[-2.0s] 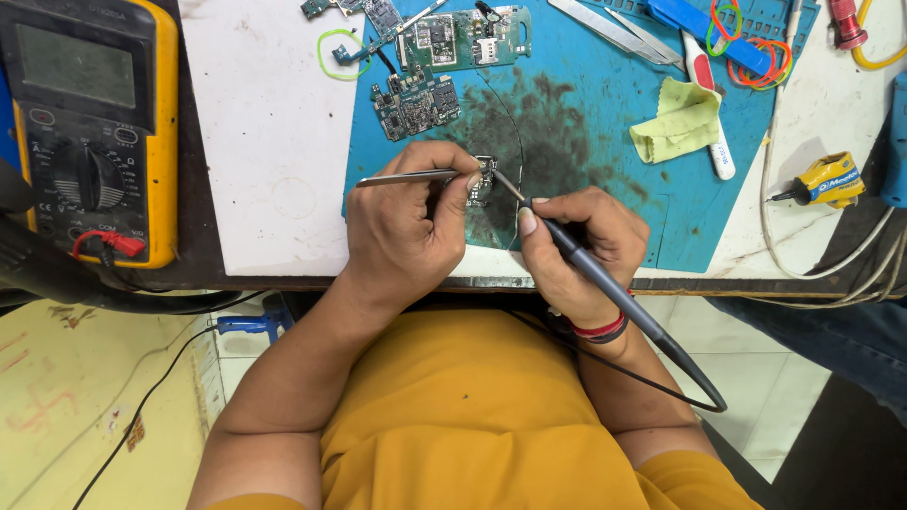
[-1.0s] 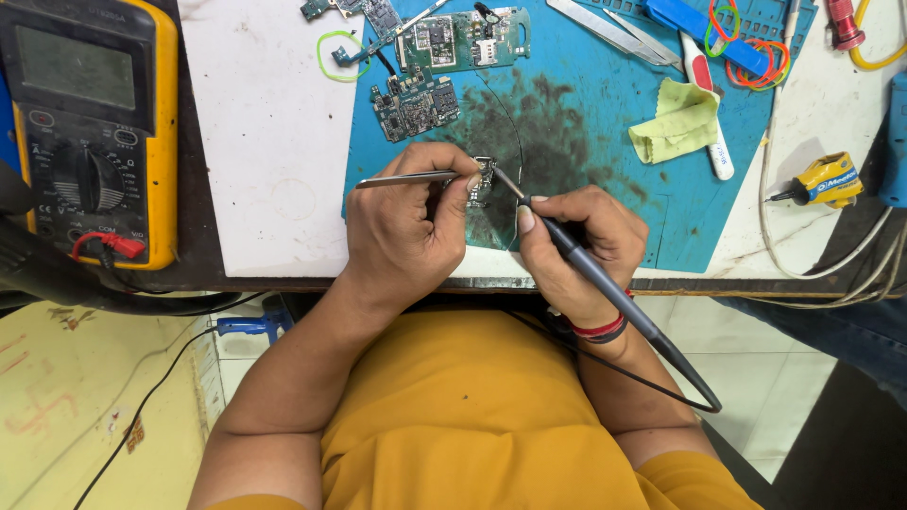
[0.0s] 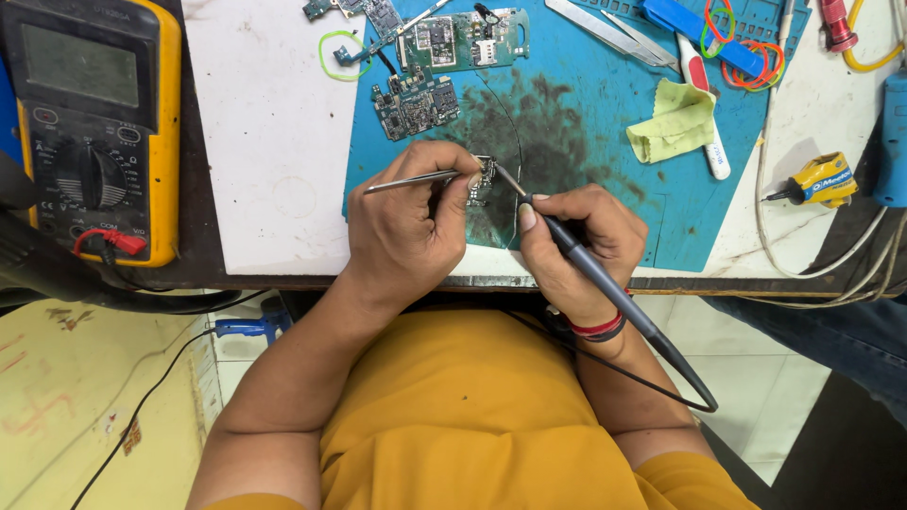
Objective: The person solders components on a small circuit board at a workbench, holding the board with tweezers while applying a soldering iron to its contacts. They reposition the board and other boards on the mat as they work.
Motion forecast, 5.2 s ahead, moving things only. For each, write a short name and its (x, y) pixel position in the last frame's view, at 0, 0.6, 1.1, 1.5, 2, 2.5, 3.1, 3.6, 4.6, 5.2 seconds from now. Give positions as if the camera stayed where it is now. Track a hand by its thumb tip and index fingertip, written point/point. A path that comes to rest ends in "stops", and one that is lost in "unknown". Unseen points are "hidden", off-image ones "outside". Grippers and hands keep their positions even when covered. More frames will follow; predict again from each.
grey soldering iron: (592, 269) (592, 272) (594, 273) (596, 273) (596, 273) (596, 273) (596, 272) (596, 272) (592, 243) (561, 246)
metal tweezers: (421, 178) (420, 179) (420, 178) (420, 178) (421, 176) (421, 178) (420, 176) (420, 176) (397, 173) (402, 193)
small dark circuit board: (479, 180) (478, 180) (478, 181) (479, 180) (480, 179) (479, 179) (479, 179) (479, 179) (468, 163) (467, 161)
left hand: (472, 170)/(464, 165) (471, 169)/(463, 166) (469, 170)/(464, 166) (472, 169)/(464, 166) (472, 167)/(464, 165) (471, 169)/(463, 165) (471, 167)/(463, 165) (471, 167)/(462, 164) (458, 155)/(444, 145) (467, 166)/(452, 154)
right hand: (527, 209)/(539, 203) (525, 211)/(538, 206) (528, 212)/(542, 210) (529, 213)/(542, 211) (531, 212)/(544, 210) (529, 212)/(542, 210) (529, 209)/(543, 210) (530, 209)/(541, 209) (532, 186)/(551, 169) (520, 185)/(527, 154)

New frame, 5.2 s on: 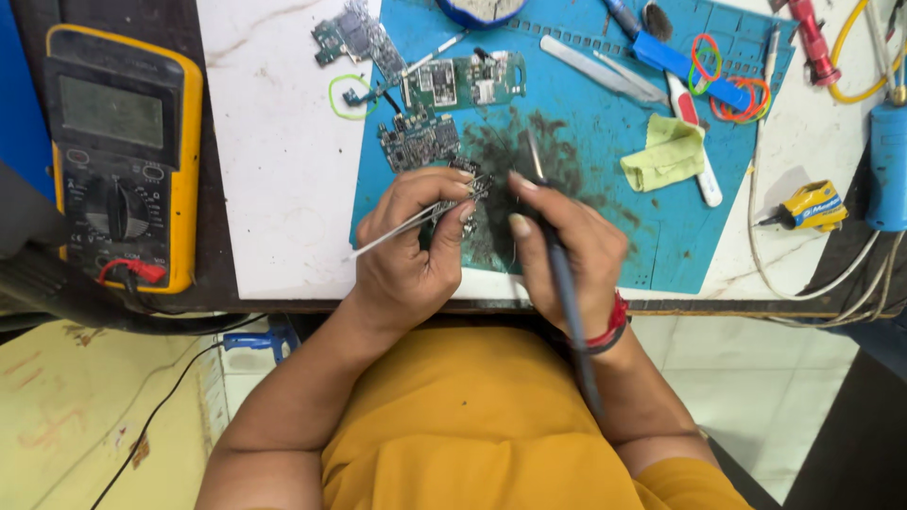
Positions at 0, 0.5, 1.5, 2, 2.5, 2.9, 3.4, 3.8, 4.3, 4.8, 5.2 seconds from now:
grey soldering iron: (561, 275) (568, 277) (600, 294) (599, 295) (600, 295) (602, 294) (515, 262) (544, 263) (605, 303) stops
metal tweezers: (408, 225) (410, 221) (424, 204) (425, 204) (425, 203) (426, 202) (343, 189) (357, 182) (434, 185) stops
small dark circuit board: (471, 195) (475, 219) (480, 218) (480, 218) (481, 218) (482, 216) (458, 219) (470, 194) (487, 199) stops
left hand: (470, 200)/(456, 189) (470, 205)/(460, 200) (473, 201)/(465, 200) (474, 201)/(466, 198) (475, 201)/(466, 200) (474, 199)/(467, 195) (410, 178)/(390, 170) (435, 179)/(412, 163) (482, 199)/(469, 192) stops
right hand: (521, 216)/(528, 187) (524, 240)/(559, 207) (530, 239)/(544, 235) (530, 239)/(545, 233) (529, 238)/(544, 233) (531, 240)/(545, 234) (493, 233)/(486, 188) (491, 222)/(534, 173) (551, 250)/(564, 249) (543, 255)/(559, 256) (542, 253)/(558, 255)

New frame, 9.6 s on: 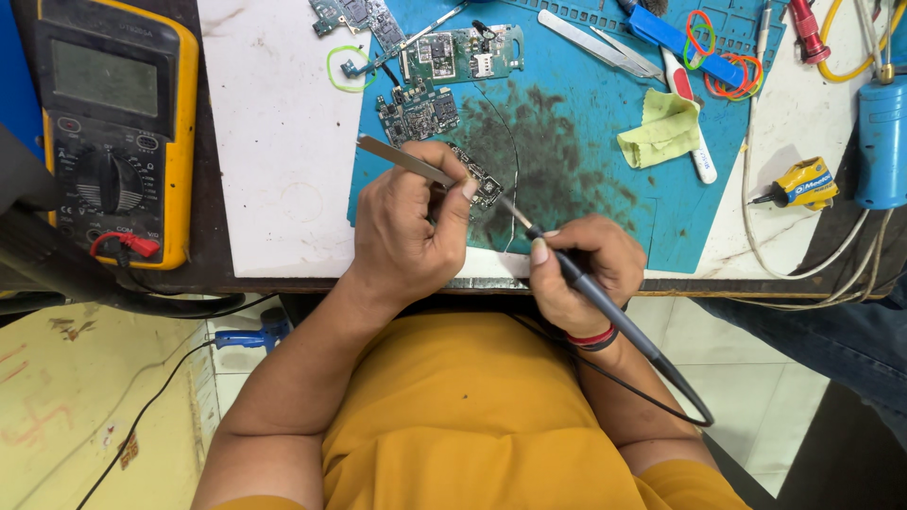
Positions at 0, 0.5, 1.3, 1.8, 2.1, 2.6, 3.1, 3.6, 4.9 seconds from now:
right hand: (536, 236)/(554, 233) (532, 236)/(546, 228) (533, 236)/(545, 234) (528, 236)/(540, 235) (528, 238)/(539, 237) (529, 237)/(540, 236) (527, 239)/(538, 238) (530, 253)/(544, 234) (527, 245)/(537, 238)

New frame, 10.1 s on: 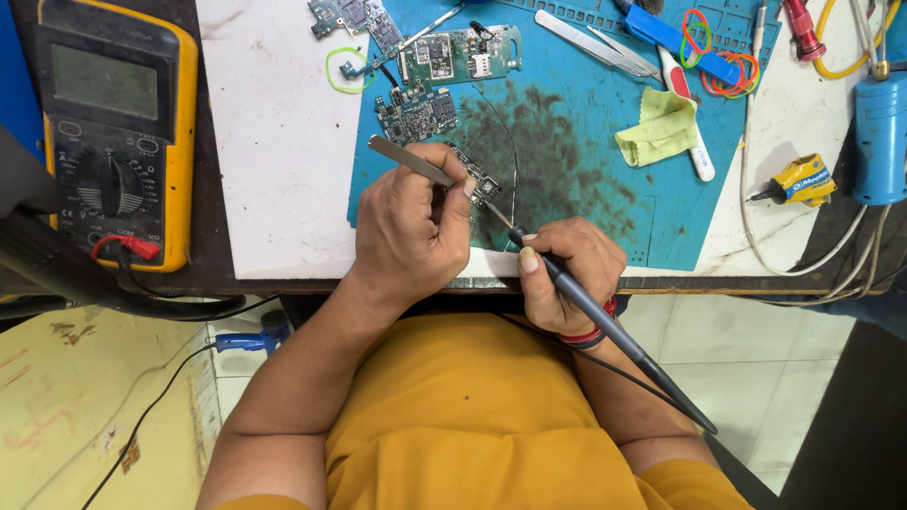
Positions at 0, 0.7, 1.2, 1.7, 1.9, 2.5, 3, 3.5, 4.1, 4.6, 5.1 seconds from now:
grey soldering iron: (582, 299) (511, 234) (527, 236) (543, 238) (559, 245) (587, 285) stops
metal tweezers: (419, 166) (340, 171) (356, 166) (373, 163) (394, 181) (412, 185) stops
small dark circuit board: (479, 181) (461, 172) (474, 185) (489, 200) (492, 203) stops
left hand: (469, 181)/(455, 173) (415, 167)/(387, 154) (428, 166)/(402, 149) (441, 167)/(423, 151) (451, 177)/(439, 168) (463, 183)/(449, 177) stops
right hand: (528, 246)/(537, 241) (464, 214)/(500, 161) (468, 215)/(519, 158) (499, 215)/(524, 162) (518, 200)/(549, 155) (527, 226)/(541, 223) stops

